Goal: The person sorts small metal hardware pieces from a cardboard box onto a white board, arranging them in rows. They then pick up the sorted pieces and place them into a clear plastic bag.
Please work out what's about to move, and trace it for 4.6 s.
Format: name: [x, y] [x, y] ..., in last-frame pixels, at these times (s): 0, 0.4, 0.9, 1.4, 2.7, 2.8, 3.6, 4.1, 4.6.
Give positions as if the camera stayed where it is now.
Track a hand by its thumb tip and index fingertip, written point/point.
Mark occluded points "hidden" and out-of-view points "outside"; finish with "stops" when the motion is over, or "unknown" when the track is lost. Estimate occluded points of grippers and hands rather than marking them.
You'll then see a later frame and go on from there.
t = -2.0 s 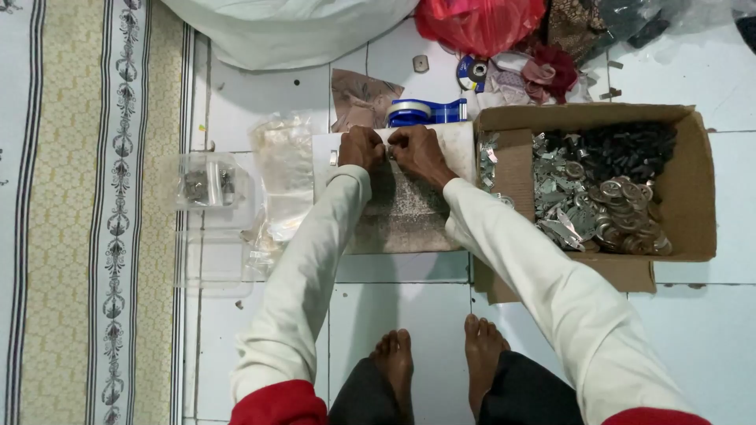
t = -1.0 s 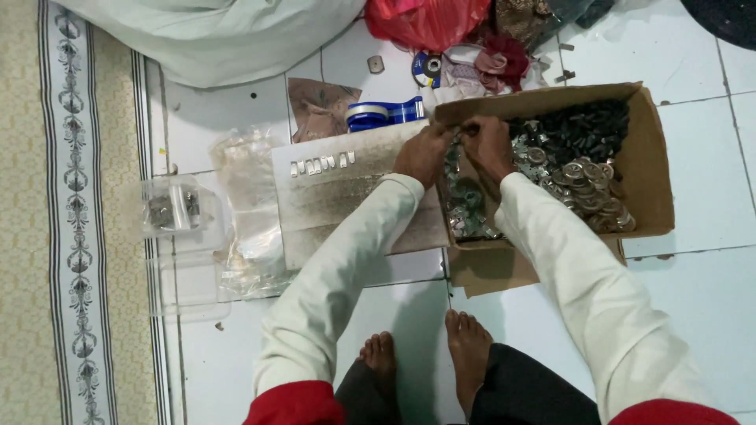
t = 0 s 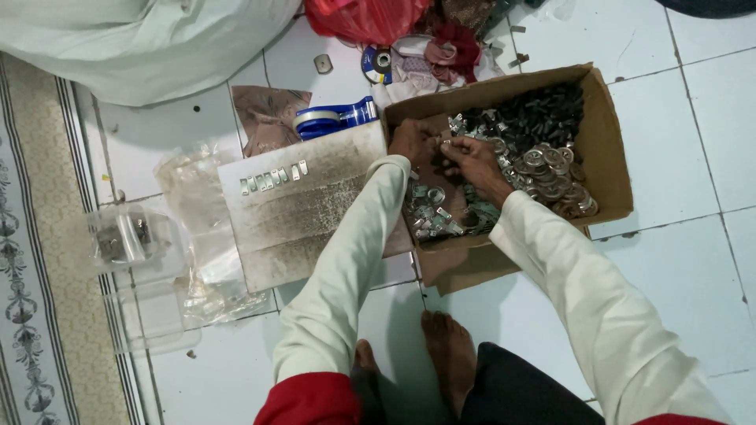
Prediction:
small silver metal clip: hidden [422, 133] [309, 148] [316, 158] [315, 165] stops
small silver metal clip: [446, 143] [452, 127] [342, 149] [328, 156] [325, 163] stops
small silver metal clip: hidden hidden hidden hidden hidden hidden [440, 133] [409, 126] [353, 144]
left hand: [437, 140]/[437, 135] [421, 129]/[422, 120] [311, 150]/[314, 142] [317, 157]/[320, 152] [420, 133]/[417, 139] [417, 138]/[415, 145] [430, 128]/[431, 126] [367, 114]/[370, 105] [334, 144]/[336, 142]
right hand: [441, 146]/[442, 145] [448, 131]/[452, 124] [339, 157]/[332, 146] [327, 163]/[317, 154] [421, 157]/[425, 145] [423, 152]/[427, 147] [439, 135]/[439, 136] [409, 127]/[412, 114] [351, 154]/[340, 145]

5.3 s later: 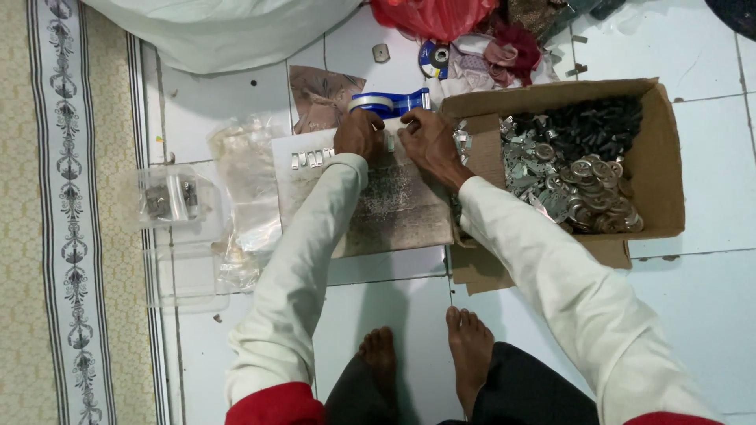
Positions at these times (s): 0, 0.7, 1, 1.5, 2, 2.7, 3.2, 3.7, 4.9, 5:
small silver metal clip: [400, 128] [391, 145] stops
small silver metal clip: hidden hidden hidden hidden [446, 107] [399, 142] [399, 142] hidden [399, 144] [399, 144]
small silver metal clip: hidden hidden hidden [504, 137] [493, 112] [405, 139] [407, 140] hidden [407, 143] [407, 143]
left hand: [379, 129]/[382, 129] [479, 140]/[471, 153] [475, 138]/[468, 150] [469, 119]/[477, 139] [442, 105]/[447, 99] [398, 142]/[397, 148] [397, 138]/[384, 140] [451, 116]/[458, 114] [464, 155]/[460, 161] [466, 152]/[463, 164]
right hand: [401, 132]/[399, 121] [485, 152]/[487, 144] [493, 134]/[499, 127] [495, 142]/[500, 134] [492, 108]/[492, 104] [410, 138]/[404, 133] [413, 136]/[408, 129] [488, 96]/[489, 90] [485, 162]/[477, 149] [489, 162]/[477, 150]

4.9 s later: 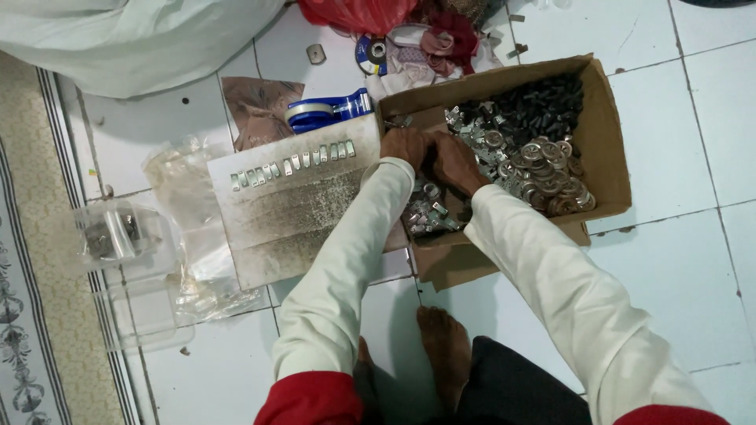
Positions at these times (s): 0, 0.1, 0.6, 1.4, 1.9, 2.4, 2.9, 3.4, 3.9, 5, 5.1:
small silver metal clip: hidden hidden hidden hidden [334, 142] [238, 193] [247, 190] hidden hidden [237, 203] [237, 203]
small silver metal clip: hidden hidden hidden [442, 141] [381, 139] [268, 178] [260, 190] [251, 189] hidden [244, 200] [244, 200]
left hand: [417, 148]/[414, 155] [418, 146]/[417, 158] [419, 150]/[417, 161] [420, 144]/[416, 160] [334, 138]/[347, 137] [237, 194]/[238, 187] [243, 189]/[249, 182] [244, 189]/[249, 182] [242, 181]/[243, 176] [427, 139]/[422, 145] [421, 147]/[420, 157]
right hand: [436, 154]/[426, 142] [441, 154]/[428, 143] [442, 145]/[440, 139] [439, 141]/[436, 139] [377, 146]/[377, 130] [258, 195]/[252, 186] [247, 197]/[247, 191] [238, 197]/[243, 188] [277, 166]/[275, 159] [435, 157]/[430, 136] [436, 151]/[430, 141]

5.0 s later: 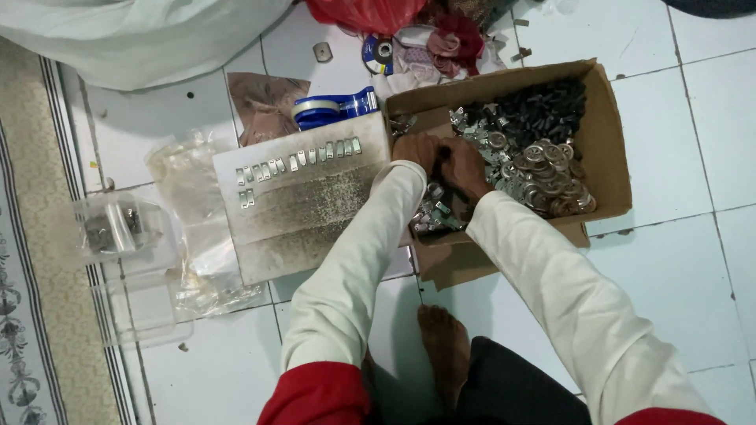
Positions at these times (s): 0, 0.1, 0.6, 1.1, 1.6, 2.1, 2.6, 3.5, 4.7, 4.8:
small silver metal clip: hidden hidden hidden hidden hidden [326, 143] [260, 189] hidden [261, 197] [261, 197]
small silver metal clip: hidden hidden hidden hidden [452, 147] [377, 148] [274, 189] hidden [270, 196] [270, 196]
left hand: [433, 142]/[428, 147] [427, 149]/[426, 159] [431, 143]/[426, 146] [431, 153]/[433, 159] [432, 136]/[429, 144] [326, 141]/[335, 132] [259, 186]/[265, 179] [264, 181]/[267, 175] [424, 155]/[426, 163] [425, 148]/[427, 156]
right hand: [442, 159]/[437, 138] [443, 153]/[436, 143] [449, 159]/[452, 150] [450, 159]/[450, 152] [455, 146]/[449, 142] [376, 147]/[379, 134] [270, 196]/[270, 187] [301, 158]/[297, 150] [439, 162]/[437, 155] [436, 165]/[430, 153]

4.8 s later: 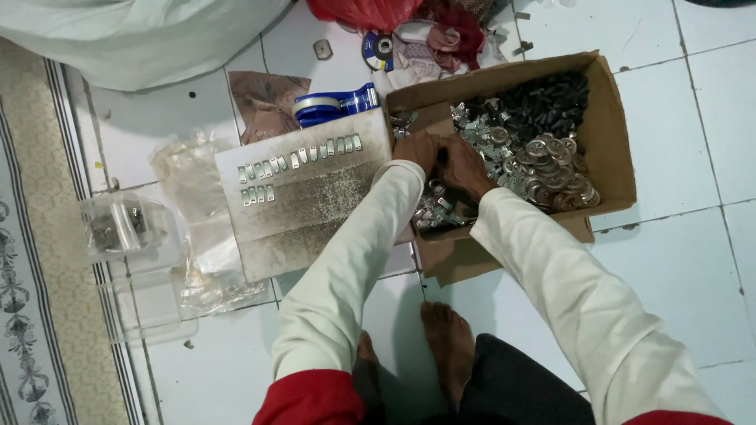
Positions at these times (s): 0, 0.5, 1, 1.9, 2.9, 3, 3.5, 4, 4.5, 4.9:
small silver metal clip: hidden hidden [319, 151] [281, 181] [276, 193] stops
small silver metal clip: hidden [446, 156] [381, 144] [284, 182] [287, 190] stops
small silver metal clip: hidden hidden hidden hidden hidden hidden hidden hidden [290, 174] [297, 204]
small silver metal clip: hidden hidden hidden hidden hidden hidden hidden [451, 140] [343, 163] [305, 181]
left hand: [427, 144]/[429, 152] [433, 151]/[426, 156] [320, 152]/[322, 141] [282, 182]/[285, 180] [407, 153]/[410, 152] [432, 151]/[431, 153] [426, 148]/[425, 157] [419, 137]/[417, 140] [290, 171]/[283, 164] [292, 199]/[286, 197]
right hand: [438, 161]/[432, 148] [448, 155]/[449, 147] [380, 143]/[380, 132] [285, 181]/[281, 175] [429, 153]/[430, 140] [446, 155]/[446, 148] [445, 157]/[437, 148] [456, 146]/[454, 141] [350, 163]/[344, 153] [306, 182]/[302, 174]

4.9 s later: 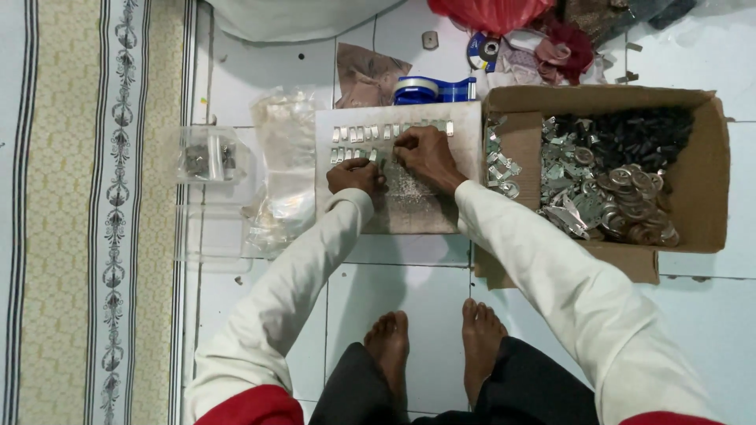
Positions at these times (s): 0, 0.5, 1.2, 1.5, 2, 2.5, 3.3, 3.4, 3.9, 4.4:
small silver metal clip: hidden hidden hidden hidden hidden hidden [423, 126] [406, 139] [400, 149] [398, 152]
small silver metal clip: hidden hidden hidden hidden hidden [530, 156] [477, 130] [449, 140] [407, 149] [407, 152]
left hand: [378, 164]/[371, 161] [381, 161]/[375, 160] [464, 158]/[467, 156] [514, 162]/[514, 163] [505, 158]/[503, 163] [514, 142]/[510, 146] [423, 126]/[426, 120] [402, 135]/[407, 129] [396, 147]/[400, 142] [394, 146]/[396, 141]
right hand: [395, 152]/[392, 143] [390, 148]/[385, 140] [520, 138]/[517, 131] [534, 166]/[536, 144] [527, 168]/[523, 156] [537, 154]/[539, 151] [478, 131]/[482, 118] [450, 142]/[449, 128] [406, 150]/[407, 141] [414, 141]/[413, 130]

